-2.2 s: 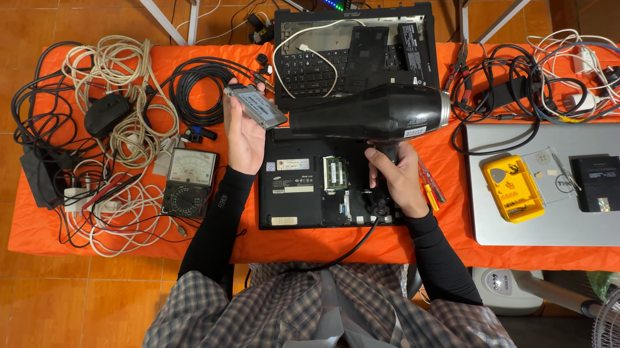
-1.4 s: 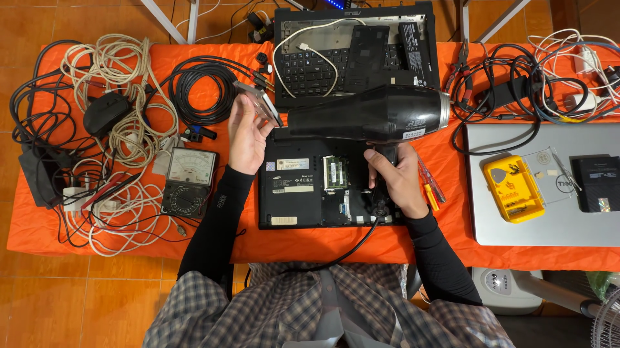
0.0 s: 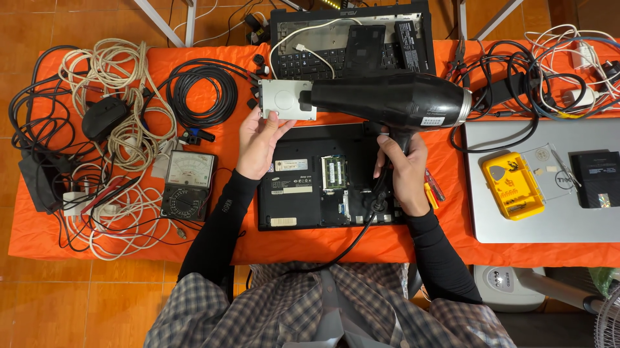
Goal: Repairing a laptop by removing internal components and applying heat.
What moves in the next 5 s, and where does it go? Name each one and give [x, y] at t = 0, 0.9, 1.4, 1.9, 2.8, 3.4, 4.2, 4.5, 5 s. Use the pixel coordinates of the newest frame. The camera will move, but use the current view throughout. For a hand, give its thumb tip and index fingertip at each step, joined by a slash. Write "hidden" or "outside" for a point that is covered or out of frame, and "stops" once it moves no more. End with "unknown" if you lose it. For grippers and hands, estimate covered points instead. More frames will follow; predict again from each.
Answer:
black hair dryer: [397, 102] [395, 102] [394, 108] [430, 151] [517, 217] [508, 228] [505, 229] [505, 230] [524, 240]
hard drive in silver caddy: [287, 100] [290, 101] [298, 108] [298, 100] [305, 112] [360, 128] [392, 135] stops
left hand: [273, 111]/[282, 103] [282, 114]/[286, 101] [294, 122]/[294, 104] [282, 110]/[293, 101] [280, 103]/[283, 89] [347, 107]/[356, 93] [372, 110]/[373, 99] [368, 109]/[371, 104] [366, 109]/[373, 107]
right hand: [384, 137]/[381, 132] [378, 139]/[379, 134] [373, 143]/[373, 143] [405, 183]/[401, 179] [476, 239]/[478, 247] [471, 248]/[473, 254] [468, 248]/[472, 248] [467, 248]/[470, 252] [484, 258]/[480, 257]

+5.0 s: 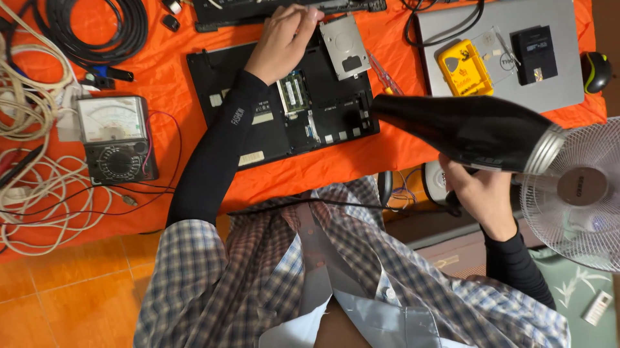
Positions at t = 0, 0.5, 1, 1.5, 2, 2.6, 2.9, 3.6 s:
black hair dryer: [480, 132] [453, 128] [452, 131] [454, 135] [450, 134] [449, 126] [415, 130] [388, 146]
left hand: [312, 15]/[319, 16] [305, 18]/[316, 18] [308, 37]/[318, 9] [350, 51]/[334, 11] [341, 59]/[341, 2] outside/[271, 6] outside/[275, 2] outside
right hand: [445, 158]/[442, 158] [427, 155]/[433, 143] [423, 158]/[430, 143] [426, 159]/[429, 147] [428, 163]/[431, 143] [424, 152]/[431, 133] [398, 161]/[402, 137] [373, 170]/[373, 153]

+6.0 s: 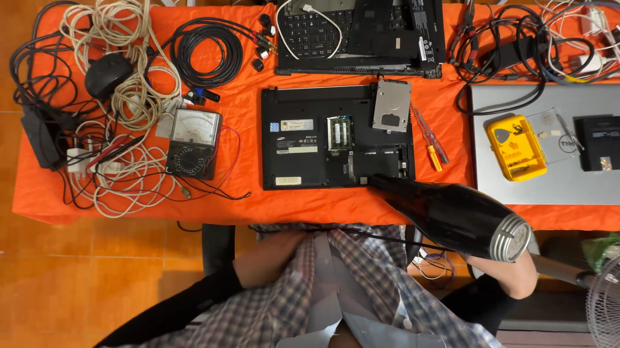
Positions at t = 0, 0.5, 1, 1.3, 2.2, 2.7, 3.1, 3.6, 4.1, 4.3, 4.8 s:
black hair dryer: hidden hidden [461, 204] [481, 211] [483, 214] [484, 215] [485, 220] [469, 212] [447, 215] [449, 214] [431, 214]
left hand: [288, 259]/[304, 239] [258, 241]/[267, 223] [252, 242]/[259, 228] [280, 267]/[283, 259] [289, 79]/[294, 68] [274, 69]/[282, 61] [271, 64]/[281, 58] [275, 64]/[286, 59] stops

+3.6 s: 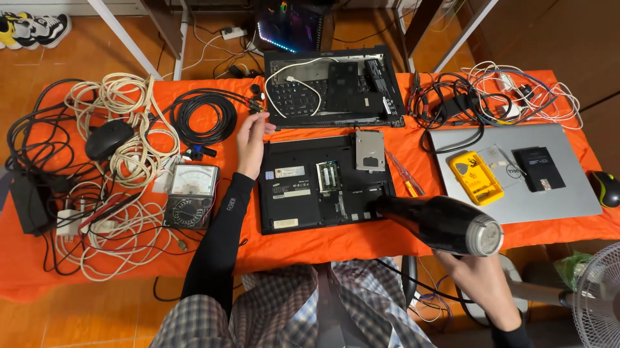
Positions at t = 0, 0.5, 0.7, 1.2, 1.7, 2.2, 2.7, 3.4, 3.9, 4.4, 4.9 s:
black hair dryer: [444, 223] [426, 228] [428, 226] [413, 228] [447, 218] [439, 212] [432, 213] [420, 217] [406, 217] [394, 215] [445, 222]
right hand: [439, 249]/[439, 230] [422, 252]/[420, 230] [421, 251]/[420, 233] [406, 251]/[405, 232] [430, 239]/[433, 222] [426, 234]/[428, 216] [419, 233]/[424, 216] [413, 237]/[419, 216] [400, 243]/[401, 220] [389, 237]/[389, 214] [431, 247]/[438, 226]

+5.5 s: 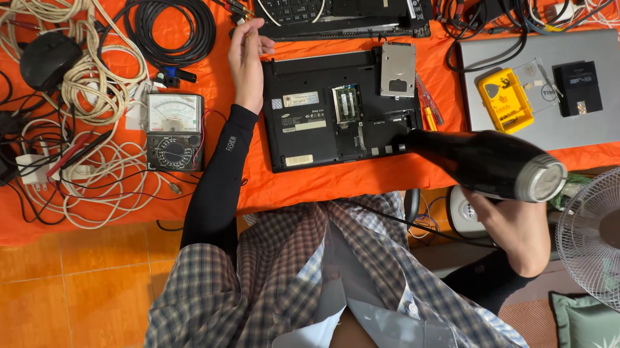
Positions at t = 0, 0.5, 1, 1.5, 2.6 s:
black hair dryer: [492, 164] [427, 170] [417, 104] outside outside
left hand: [252, 30]/[263, 22] [236, 33]/[240, 22] [191, 40]/[182, 17] [151, 77]/[131, 60] [198, 54]/[196, 48]
right hand: [467, 186]/[475, 169] [426, 198]/[424, 174] [397, 138]/[400, 121] [281, 9]/[286, 22] outside

